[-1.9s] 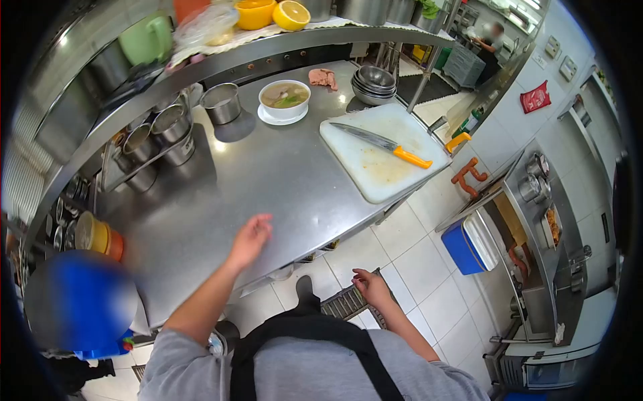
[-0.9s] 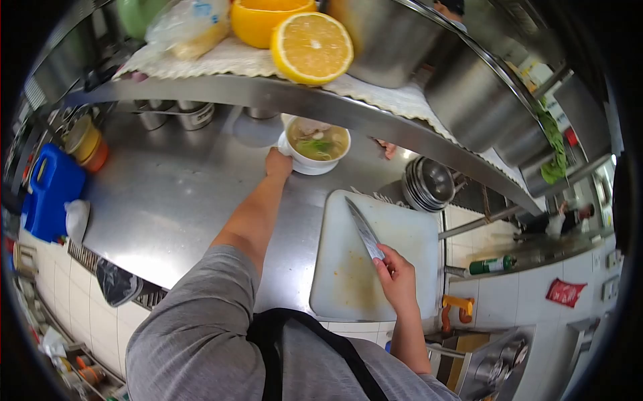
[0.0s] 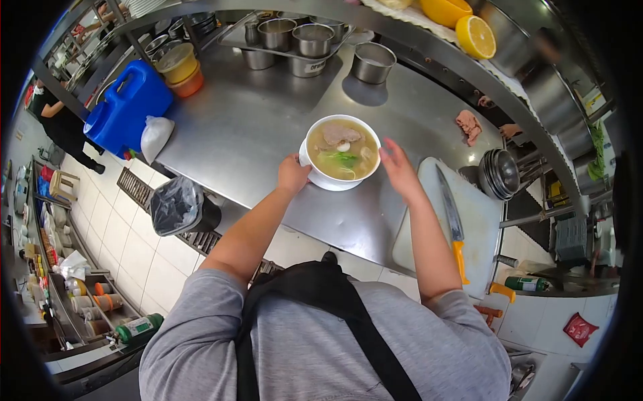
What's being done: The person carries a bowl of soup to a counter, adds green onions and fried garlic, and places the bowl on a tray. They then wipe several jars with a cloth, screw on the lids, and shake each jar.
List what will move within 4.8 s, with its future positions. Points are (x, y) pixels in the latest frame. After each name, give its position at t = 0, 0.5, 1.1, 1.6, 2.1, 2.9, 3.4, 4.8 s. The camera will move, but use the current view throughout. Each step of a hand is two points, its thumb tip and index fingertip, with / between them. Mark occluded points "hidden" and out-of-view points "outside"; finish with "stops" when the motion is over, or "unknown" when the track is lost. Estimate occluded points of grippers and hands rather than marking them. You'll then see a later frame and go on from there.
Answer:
white bowl of soup with saucer: (343, 149) (308, 172) (296, 175) (212, 202) (98, 262) (50, 269) (42, 266) (42, 268)
left hand: (309, 167)/(302, 159) (280, 190)/(274, 181) (263, 171)/(269, 184) (192, 204)/(213, 208) (95, 268)/(115, 266) (51, 287)/(61, 285) (42, 281)/(49, 279) (44, 281)/(48, 278)
right hand: (378, 153)/(386, 139) (353, 138)/(340, 149) (345, 143)/(329, 157) (263, 144)/(260, 165) (108, 213)/(118, 228) (43, 244)/(55, 254) (36, 247)/(44, 254) (36, 260)/(43, 263)

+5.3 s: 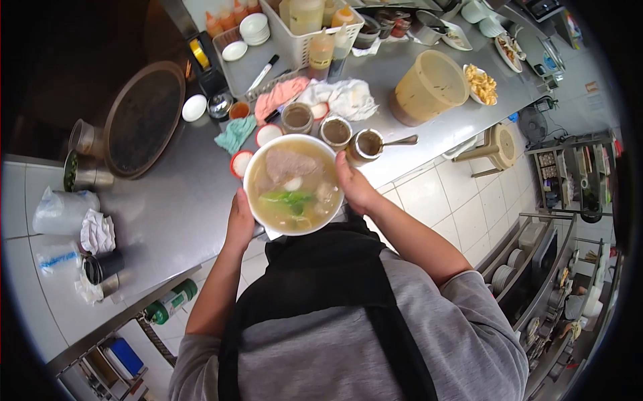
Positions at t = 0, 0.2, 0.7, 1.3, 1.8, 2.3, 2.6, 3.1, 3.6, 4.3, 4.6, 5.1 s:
white container of green onions: hidden hidden outside outside (425, 15) (348, 191) (287, 207) (272, 199) (289, 185) (263, 183) (215, 186) (258, 191)
white container of fried garlic: hidden hidden outside outside outside (315, 134) (238, 172) (214, 176) (236, 153) (216, 162) (166, 181) (207, 167)
metal spoon for green onions: hidden hidden hidden hidden (441, 20) (347, 196) (291, 206) (269, 191) (313, 167) (273, 193) (296, 174) (269, 211)
metal spoon for fried garlic: hidden hidden hidden hidden hidden (325, 122) (242, 161) (221, 167) (253, 148) (261, 139) (192, 162) (232, 154)
left hand: (238, 189)/(258, 190) (236, 190)/(257, 190) (239, 228)/(251, 211) (250, 287)/(240, 280) (277, 149)/(275, 131) (305, 186)/(299, 175) (249, 218)/(241, 209) (228, 219)/(221, 210) (244, 200)/(239, 190) (224, 200)/(217, 189) (180, 213)/(170, 205) (217, 209)/(209, 200)
right hand: (338, 151)/(324, 159) (336, 151)/(323, 157) (407, 2)/outside outside (452, 11)/(453, 8) (377, 147)/(372, 135) (328, 181)/(318, 176) (332, 184)/(295, 179) (365, 157)/(332, 149) (304, 179)/(293, 183) (337, 166)/(315, 163) (315, 189)/(289, 188)

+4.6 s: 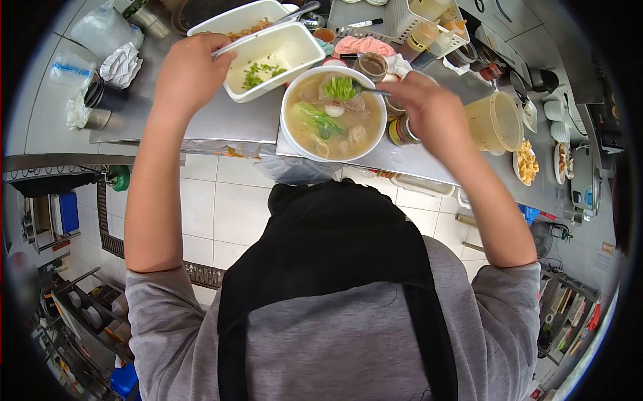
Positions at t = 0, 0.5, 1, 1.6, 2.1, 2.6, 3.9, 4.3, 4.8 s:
white container of green onions: (271, 62) (312, 82) (327, 131) (329, 130) (281, 106) (222, 99) (332, 79) (407, 119) (500, 58)
white container of fried garlic: (239, 23) (290, 28) (308, 69) (306, 70) (259, 51) (197, 62) (322, 24) (413, 55) (511, 44)
metal spoon for green onions: (357, 88) (321, 88) (339, 139) (342, 136) (308, 111) (252, 95) (351, 89) (445, 132) (514, 66)
metal spoon for fried garlic: (276, 22) (322, 31) (325, 68) (330, 75) (343, 29) (372, 81) (384, 33) (447, 65) hidden
left hand: (230, 53)/(225, 44) (271, 63)/(269, 53) (284, 104)/(285, 99) (289, 103)/(289, 97) (243, 90)/(242, 81) (190, 99)/(184, 93) (309, 52)/(304, 47) (413, 73)/(411, 65) (443, 63)/(438, 16)
right hand: (395, 105)/(379, 90) (375, 97)/(356, 78) (367, 69)/(363, 59) (357, 74)/(353, 72) (386, 34)/(379, 36) (402, 88)/(400, 84) (391, 92)/(396, 83) (471, 100)/(468, 96) (528, 64)/(525, 61)

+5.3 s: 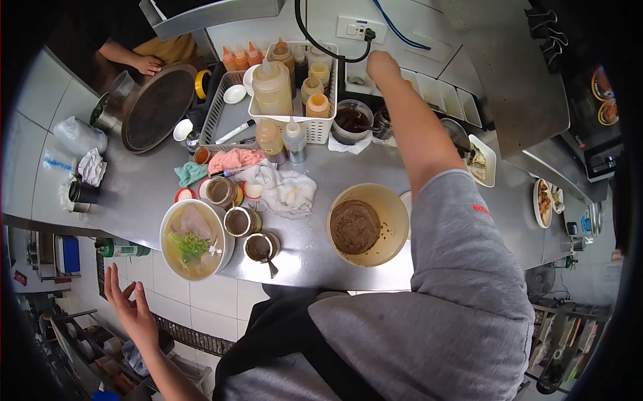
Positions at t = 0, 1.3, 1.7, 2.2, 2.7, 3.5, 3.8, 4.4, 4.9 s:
metal tongs: hidden (472, 109) (450, 100) (456, 107) (449, 99) (466, 101) (420, 111) (183, 251) (438, 159)
left hand: (134, 284)/(113, 263) (135, 273)/(116, 252) (133, 284)/(116, 265) (134, 277)/(119, 255) (135, 284)/(121, 261) (136, 281)/(123, 260) (156, 269)/(145, 256) (142, 263)/(145, 250) (156, 253)/(164, 240)
right hand: (374, 63)/(372, 62) (484, 118)/(487, 107) (460, 103)/(460, 105) (468, 106)/(472, 103) (455, 104)/(455, 104) (471, 105)/(477, 110) (437, 125)/(439, 124) (197, 267)/(206, 260) (450, 158)/(455, 172)

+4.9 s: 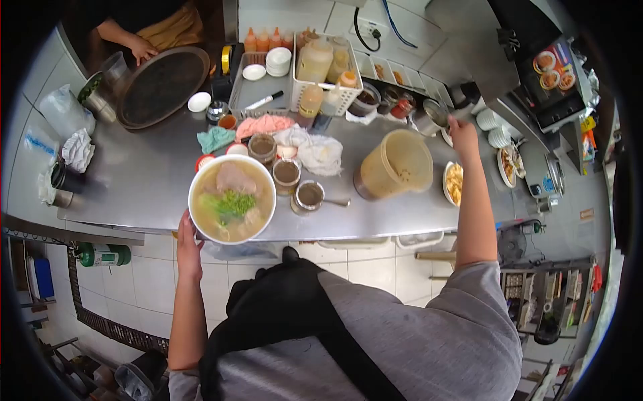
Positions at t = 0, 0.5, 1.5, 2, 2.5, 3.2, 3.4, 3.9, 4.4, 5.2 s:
white bowl of soup with saucer: (232, 198) (232, 199) (230, 201) (162, 152) (147, 97) (155, 87) stops
left hand: (185, 218)/(188, 209) (183, 194)/(192, 193) (185, 162)/(204, 165) (120, 123)/(140, 125) (113, 87)/(127, 89) (125, 87)/(134, 89) (124, 88)/(133, 88) (86, 75)/(94, 76) unknown
right hand: (448, 116)/(449, 128) (479, 114)/(459, 108) (268, 215)/(254, 217) (191, 148)/(186, 160) (171, 78)/(165, 98) (177, 63)/(175, 78) (165, 78)/(173, 97) (147, 157)/(151, 174) (226, 198)/(207, 202) (353, 274)/(329, 255)

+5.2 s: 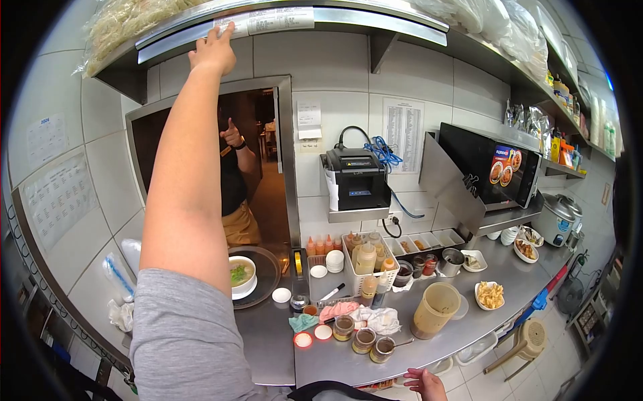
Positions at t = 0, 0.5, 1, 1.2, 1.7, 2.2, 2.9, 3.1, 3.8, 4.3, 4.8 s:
glass jar of brown paste with yellow label: (382, 349) (382, 349) (382, 349) (382, 349) (382, 349) (382, 349) (382, 349) (382, 349) (391, 346) (382, 356) (337, 355)
long metal spoon for paste: (402, 343) (402, 343) (402, 343) (402, 343) (402, 343) (402, 343) (402, 343) (402, 343) (400, 345) (397, 351) (355, 354)
left hand: (218, 54)/(230, 24) (219, 46)/(230, 24) (229, 71)/(228, 56) (263, 239)/(271, 230) (292, 324)/(294, 314) (238, 357)/(230, 341) (299, 351)/(303, 342) (352, 367)/(358, 356) (391, 361)/(380, 337) (383, 367)/(377, 345) (337, 367)/(334, 344)
right hand: (427, 368)/(409, 370) (340, 365)/(332, 353) (258, 347)/(263, 328) outside (419, 336)/(422, 324) (380, 319)/(377, 311) (406, 309)/(405, 303) (409, 346)/(412, 336) (397, 342)/(397, 344) (396, 347)/(394, 352) (369, 349)/(363, 352)

